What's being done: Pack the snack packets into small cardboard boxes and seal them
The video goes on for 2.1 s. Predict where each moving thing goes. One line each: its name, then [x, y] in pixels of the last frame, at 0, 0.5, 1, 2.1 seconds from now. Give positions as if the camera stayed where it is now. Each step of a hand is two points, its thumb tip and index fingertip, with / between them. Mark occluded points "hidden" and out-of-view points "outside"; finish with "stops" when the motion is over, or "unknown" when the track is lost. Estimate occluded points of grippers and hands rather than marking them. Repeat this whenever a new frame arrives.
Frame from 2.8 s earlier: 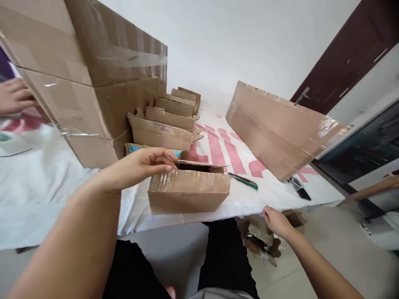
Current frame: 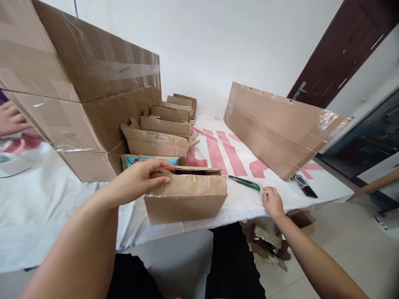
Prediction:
right hand: [265, 193]/[261, 190] [263, 186]/[259, 183] [274, 195]/[271, 194] [266, 215]/[260, 214]

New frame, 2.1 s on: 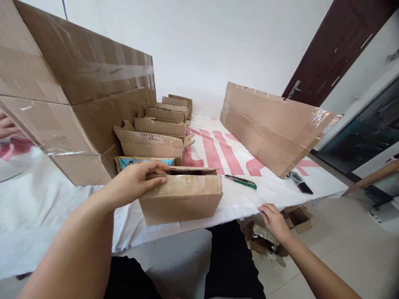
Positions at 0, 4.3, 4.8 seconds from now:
green carton with white cap: hidden [180, 203] [175, 196]
left hand: [169, 179]/[169, 174] [165, 204]/[174, 172] [165, 198]/[173, 171]
right hand: [263, 213]/[257, 212] [238, 202]/[237, 199] [183, 201]/[183, 205]

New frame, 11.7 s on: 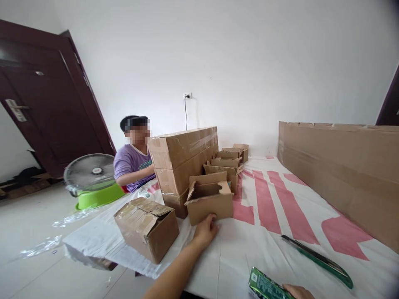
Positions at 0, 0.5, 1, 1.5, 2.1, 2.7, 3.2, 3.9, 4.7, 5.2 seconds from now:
green carton with white cap: hidden hidden [247, 271] [211, 213] [208, 213] stops
left hand: [217, 228]/[219, 220] [207, 221]/[203, 207] [204, 216]/[204, 207] [200, 211]/[196, 211] [208, 213]/[207, 211] [219, 224]/[221, 224] [218, 224]/[217, 225] [214, 220]/[214, 222] [211, 217]/[211, 218] [211, 216]/[209, 222]

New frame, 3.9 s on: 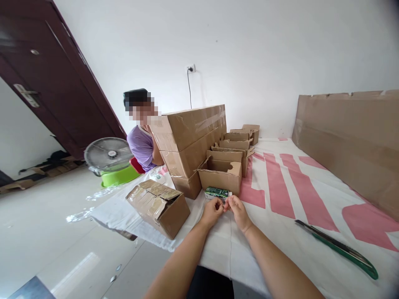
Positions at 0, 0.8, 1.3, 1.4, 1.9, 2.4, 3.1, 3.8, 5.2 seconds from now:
right hand: [230, 198]/[226, 203] [211, 235]/[214, 225] [210, 233]/[212, 226] [210, 234]/[212, 226] [211, 231]/[212, 227] [210, 230]/[213, 227] [210, 231]/[211, 227] [210, 231]/[212, 227] [211, 227]/[213, 226]

